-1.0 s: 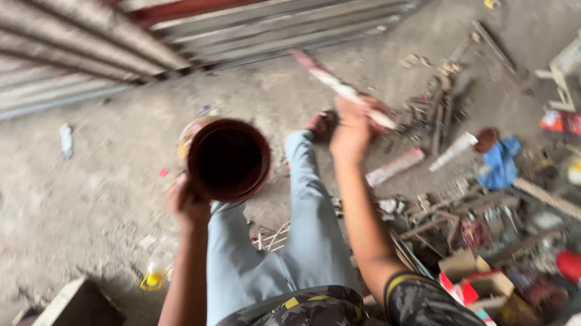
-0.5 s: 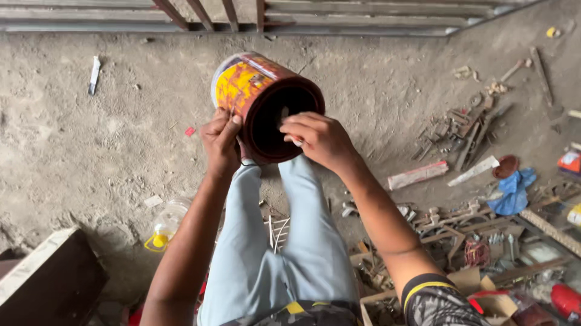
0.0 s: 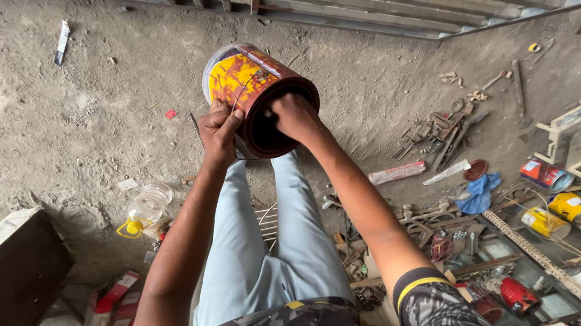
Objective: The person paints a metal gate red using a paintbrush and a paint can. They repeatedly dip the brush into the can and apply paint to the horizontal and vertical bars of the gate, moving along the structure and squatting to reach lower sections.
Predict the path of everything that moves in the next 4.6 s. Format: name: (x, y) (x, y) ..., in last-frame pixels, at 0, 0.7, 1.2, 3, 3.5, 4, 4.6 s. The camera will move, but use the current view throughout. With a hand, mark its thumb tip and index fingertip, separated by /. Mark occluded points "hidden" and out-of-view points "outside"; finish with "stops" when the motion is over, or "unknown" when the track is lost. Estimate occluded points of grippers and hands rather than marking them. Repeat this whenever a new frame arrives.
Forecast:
yellow and red paint can: (259, 98) (256, 89) (253, 92) (264, 117) (274, 122) (274, 122) (279, 120)
white-handled paintbrush: (269, 112) (338, 121) (350, 116) hidden (385, 61) (425, 92) (440, 111)
left hand: (241, 112)/(234, 128) (229, 102)/(226, 121) (228, 104)/(226, 122) (221, 125)/(211, 147) (232, 131)/(218, 154) (231, 130)/(219, 154) (237, 129)/(227, 150)
right hand: (281, 115)/(276, 109) (345, 134)/(348, 128) (366, 124)/(369, 117) (393, 56)/(388, 71) (371, 50)/(374, 61) (421, 79)/(425, 83) (437, 97)/(441, 101)

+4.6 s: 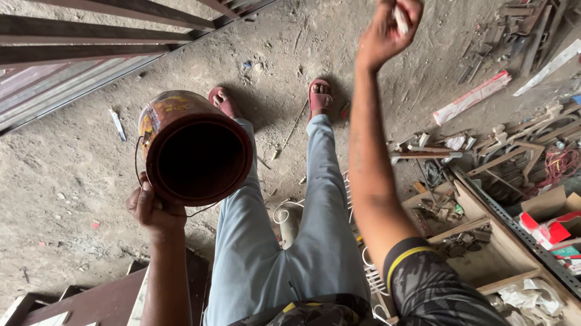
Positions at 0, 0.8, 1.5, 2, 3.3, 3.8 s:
yellow and red paint can: (196, 149) (205, 150) (211, 147) (195, 156) (183, 168) (169, 133)
white-handled paintbrush: (399, 15) (398, 16) (398, 22) outside hidden (200, 133)
left hand: (148, 184)/(149, 205) (154, 185)/(156, 205) (160, 182)/(162, 205) (148, 197)/(149, 220) (150, 203)/(156, 196) (158, 162)/(167, 169)
right hand: outside/(392, 2) (363, 5)/(368, 9) (375, 12)/(382, 15) outside unknown

